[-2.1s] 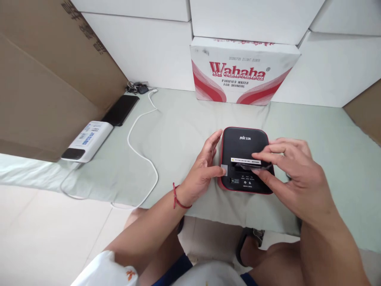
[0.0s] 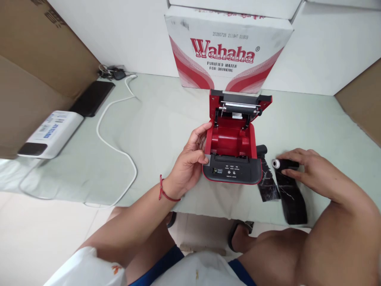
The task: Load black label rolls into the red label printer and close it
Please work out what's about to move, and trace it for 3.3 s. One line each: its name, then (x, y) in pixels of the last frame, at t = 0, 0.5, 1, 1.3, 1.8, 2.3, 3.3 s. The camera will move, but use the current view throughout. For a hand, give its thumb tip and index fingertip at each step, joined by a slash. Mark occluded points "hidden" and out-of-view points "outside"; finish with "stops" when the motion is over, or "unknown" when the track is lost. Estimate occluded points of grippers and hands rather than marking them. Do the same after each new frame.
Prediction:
red and black label printer: (233, 149) (233, 150) (229, 146) (229, 143) (230, 144) (229, 146) (232, 146)
black label roll: (287, 167) (283, 176) (260, 157) (233, 144) (227, 152) (237, 178) (245, 174)
left hand: (205, 162)/(213, 125) (207, 163)/(212, 128) (206, 162)/(201, 137) (219, 197)/(232, 171) (218, 192)/(233, 184) (227, 192)/(238, 193) (208, 161)/(211, 139)
right hand: (279, 166)/(274, 160) (274, 183)/(265, 170) (263, 164)/(252, 149) (232, 141)/(228, 144) (249, 107)/(242, 116) (259, 143)/(244, 137) (252, 165)/(242, 154)

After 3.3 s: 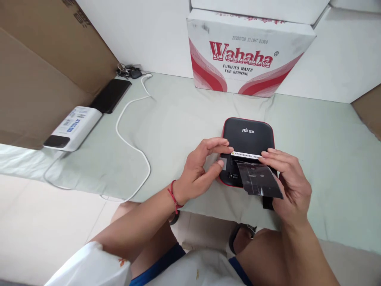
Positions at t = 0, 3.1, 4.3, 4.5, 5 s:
black label roll: (268, 203) hidden (242, 154) (243, 156) (254, 164)
left hand: (223, 164)/(228, 143) (225, 162)/(225, 132) (241, 197)/(260, 200) (242, 199)/(263, 206) (225, 166)/(237, 140)

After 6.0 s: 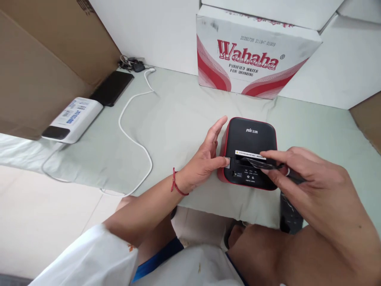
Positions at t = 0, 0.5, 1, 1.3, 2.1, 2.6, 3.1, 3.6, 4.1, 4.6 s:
red and black label printer: (250, 153) (253, 152) (251, 151) (251, 151) (251, 151) (252, 143) (252, 142) (252, 146) (250, 151) (251, 151)
black label roll: (259, 163) (253, 147) (266, 176) (272, 190) stops
black label roll: (291, 213) (291, 213) (291, 213) (291, 213) (361, 217) (259, 149) (249, 150) (246, 156) (260, 191) (268, 176)
left hand: (234, 162)/(229, 117) (233, 162)/(233, 125) (230, 161)/(233, 126) (233, 158)/(234, 128) (230, 160)/(231, 126) (237, 180)/(241, 145) (241, 199)/(259, 185) (245, 196)/(264, 192) (245, 192)/(261, 185) (225, 157)/(245, 140)
right hand: (268, 165)/(258, 155) (281, 149)/(272, 145) unknown

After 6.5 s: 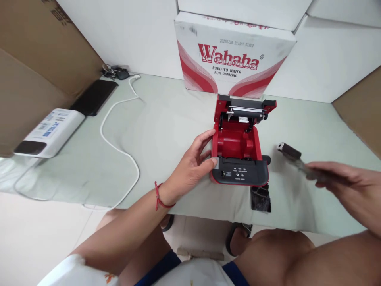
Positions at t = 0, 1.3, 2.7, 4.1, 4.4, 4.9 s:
black label roll: (262, 189) (258, 156) (246, 180) (247, 170) (232, 151) (252, 157)
black label roll: (291, 153) (282, 163) stops
left hand: (220, 159)/(218, 131) (217, 158)/(220, 138) (235, 190)/(249, 186) (218, 164)/(204, 119) (219, 163)/(212, 124) (219, 163)/(216, 128)
right hand: (317, 174)/(306, 164) (252, 154)/(247, 141) (267, 136)/(252, 132) (258, 166)/(242, 166) (252, 160)/(239, 157) unknown

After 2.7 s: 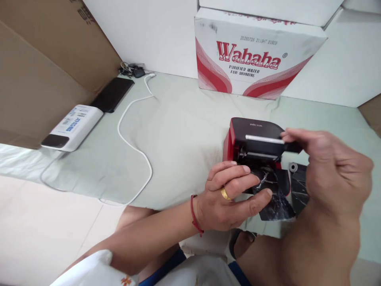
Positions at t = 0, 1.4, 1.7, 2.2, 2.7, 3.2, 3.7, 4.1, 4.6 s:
black label roll: (268, 191) (273, 181) (256, 159) (275, 165) (289, 170) (278, 207) stops
black label roll: (299, 179) (299, 179) (299, 179) (299, 179) (299, 179) (306, 173) (315, 207) (264, 154) (251, 160)
left hand: (254, 199)/(269, 196) (235, 170)/(222, 120) (236, 168)/(230, 126) (237, 168)/(234, 131) (237, 168)/(233, 133) (238, 166)/(233, 134) (238, 166)/(231, 133) (234, 167)/(232, 139) (237, 201)/(257, 191)
right hand: (294, 144)/(275, 137) (279, 175)/(263, 175) (273, 168)/(259, 164) unknown

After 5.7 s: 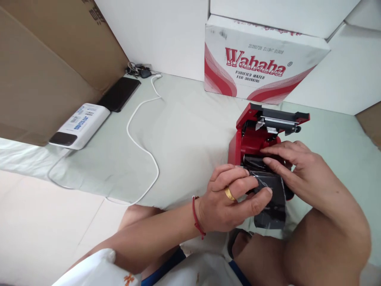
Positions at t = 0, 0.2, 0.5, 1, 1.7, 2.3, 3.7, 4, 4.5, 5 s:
red and black label printer: (258, 149) (259, 151) (259, 152) (258, 150) (261, 158) (266, 162) (262, 161) (260, 161) (263, 154) (264, 157)
black label roll: (257, 164) (259, 164) (259, 163) (257, 162) (257, 165) (283, 186) (272, 164) (260, 166) (264, 165) (307, 181)
left hand: (256, 197)/(268, 195) (255, 202)/(268, 198) (252, 200)/(268, 195) (260, 200)/(273, 192) (266, 212)/(280, 210) (236, 167)/(254, 151) (239, 173)/(229, 124) (235, 173)/(226, 126) (242, 172)/(241, 132) (241, 169)/(242, 132)
right hand: (266, 156)/(258, 152) (264, 161)/(258, 159) (264, 162)/(261, 165) (264, 155)/(257, 160) unknown

